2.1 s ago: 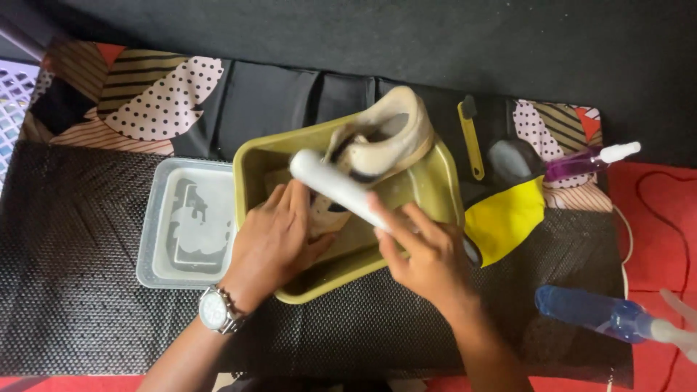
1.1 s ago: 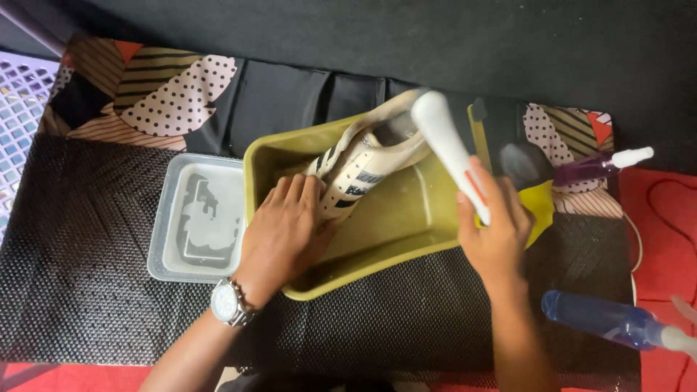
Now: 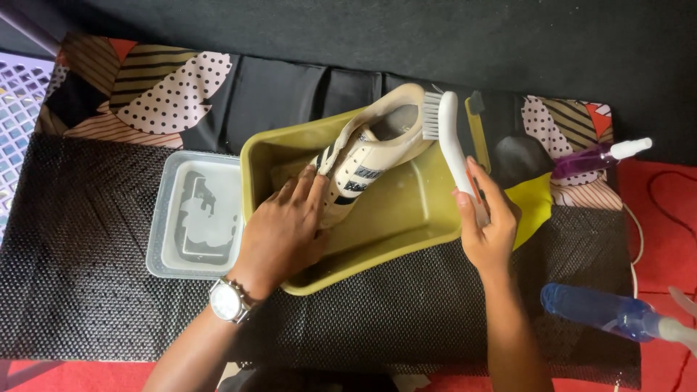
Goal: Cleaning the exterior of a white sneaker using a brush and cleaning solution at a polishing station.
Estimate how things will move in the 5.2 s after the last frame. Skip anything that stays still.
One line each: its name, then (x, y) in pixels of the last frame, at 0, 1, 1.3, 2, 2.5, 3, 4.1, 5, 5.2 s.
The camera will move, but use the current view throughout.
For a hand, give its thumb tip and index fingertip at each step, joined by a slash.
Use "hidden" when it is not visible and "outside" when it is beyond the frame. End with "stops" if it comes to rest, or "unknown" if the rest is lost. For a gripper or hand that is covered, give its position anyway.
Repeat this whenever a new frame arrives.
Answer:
white sneaker with black stripes: (362, 158) (373, 165) (372, 165) (373, 169) (377, 170) (376, 172) (381, 174) (375, 167) (375, 167)
white scrub brush: (457, 159) (473, 158) (436, 179) (433, 191) (477, 152) (472, 173) (463, 186) (479, 178) (459, 192)
left hand: (316, 233)/(323, 180) (350, 264)/(365, 181) (349, 265)/(363, 178) (337, 258)/(360, 181) (333, 254)/(371, 201) (335, 253)/(375, 203) (337, 255)/(377, 210) (340, 246)/(365, 192) (340, 243)/(367, 189)
right hand: (463, 193)/(471, 163) (481, 194)/(493, 168) (449, 206)/(451, 185) (451, 214)/(452, 194) (485, 180)/(492, 161) (485, 196)/(492, 178) (478, 203)/(487, 185) (492, 198)/(498, 182) (476, 210)/(481, 191)

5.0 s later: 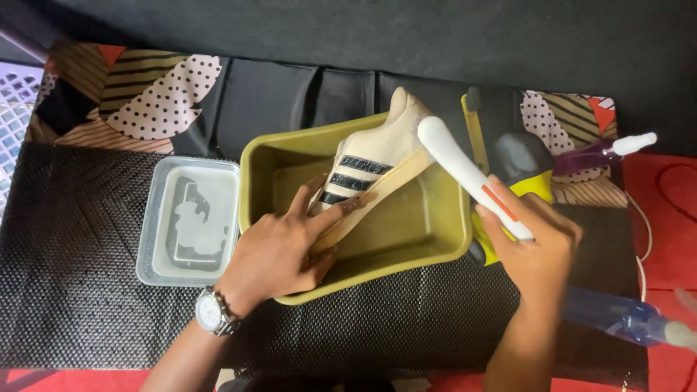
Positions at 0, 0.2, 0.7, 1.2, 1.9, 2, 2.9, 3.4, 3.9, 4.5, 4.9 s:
white scrub brush: (473, 180) (453, 194) (428, 217) (424, 222) (419, 194) (394, 219) (422, 196) (415, 213) (456, 175) (412, 191) (406, 185)
left hand: (331, 251)/(355, 196) (331, 249)/(357, 193) (334, 247)/(319, 177) (337, 247)/(311, 150) (341, 247)/(319, 163) (341, 248)/(317, 166) (337, 258)/(308, 154) (340, 259)/(322, 170) (344, 263)/(317, 178) (351, 261)/(303, 190) (350, 260)/(304, 187)
right hand: (487, 200)/(492, 184) (471, 212)/(475, 193) (448, 234)/(444, 215) (445, 240)/(440, 220) (436, 219)/(443, 198) (419, 235)/(418, 214) (435, 220)/(446, 198) (436, 230)/(435, 208) (463, 207)/(471, 186) (428, 219)/(437, 195) (422, 212)/(435, 187)

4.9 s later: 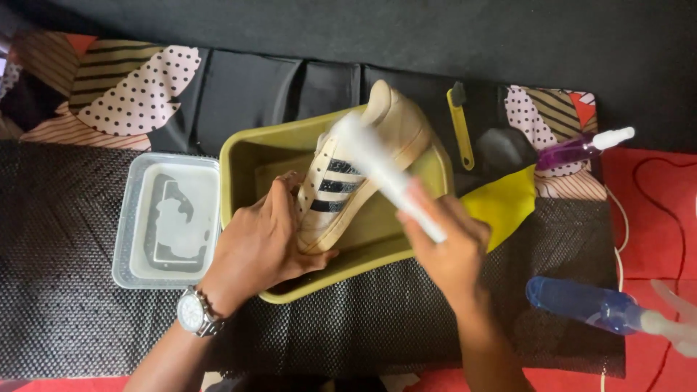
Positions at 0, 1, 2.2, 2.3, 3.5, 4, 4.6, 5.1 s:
white scrub brush: (391, 181) (364, 184) (437, 164) (414, 187) (421, 181) (449, 160) (440, 172) (433, 172)
left hand: (336, 257)/(288, 184) (337, 257)/(294, 182) (335, 259)/(295, 192) (324, 262)/(298, 190) (324, 260)/(300, 185) (322, 261)/(298, 188) (322, 261)/(298, 190) (322, 262)/(302, 186)
right hand: (408, 208)/(420, 183) (384, 216)/(398, 185) (449, 191)/(457, 170) (433, 206)/(435, 186) (437, 202)/(439, 183) (451, 194)/(455, 170) (454, 195)/(456, 170) (443, 196)/(450, 172)

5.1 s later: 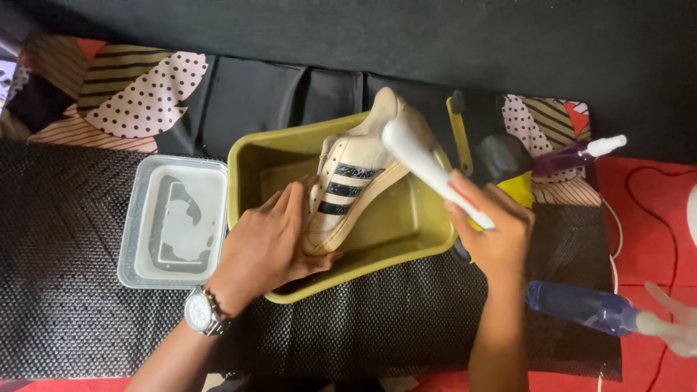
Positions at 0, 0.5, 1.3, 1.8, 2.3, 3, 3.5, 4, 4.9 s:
white scrub brush: (437, 176) (432, 207) (439, 197) (443, 204) (443, 202) (446, 197) (442, 196) (422, 212) (528, 150)
left hand: (328, 264)/(310, 189) (332, 262)/(310, 186) (331, 239)/(311, 156) (335, 246)/(305, 167) (335, 246)/(305, 168) (334, 247)/(309, 167) (334, 244)/(309, 166) (335, 243)/(309, 164) (336, 254)/(316, 168)
right hand: (446, 200)/(453, 177) (448, 219)/(446, 202) (456, 213)/(457, 190) (464, 216)/(466, 198) (462, 218)/(465, 196) (466, 218)/(466, 195) (465, 213)/(462, 194) (439, 228)/(437, 206) (541, 193)/(545, 170)

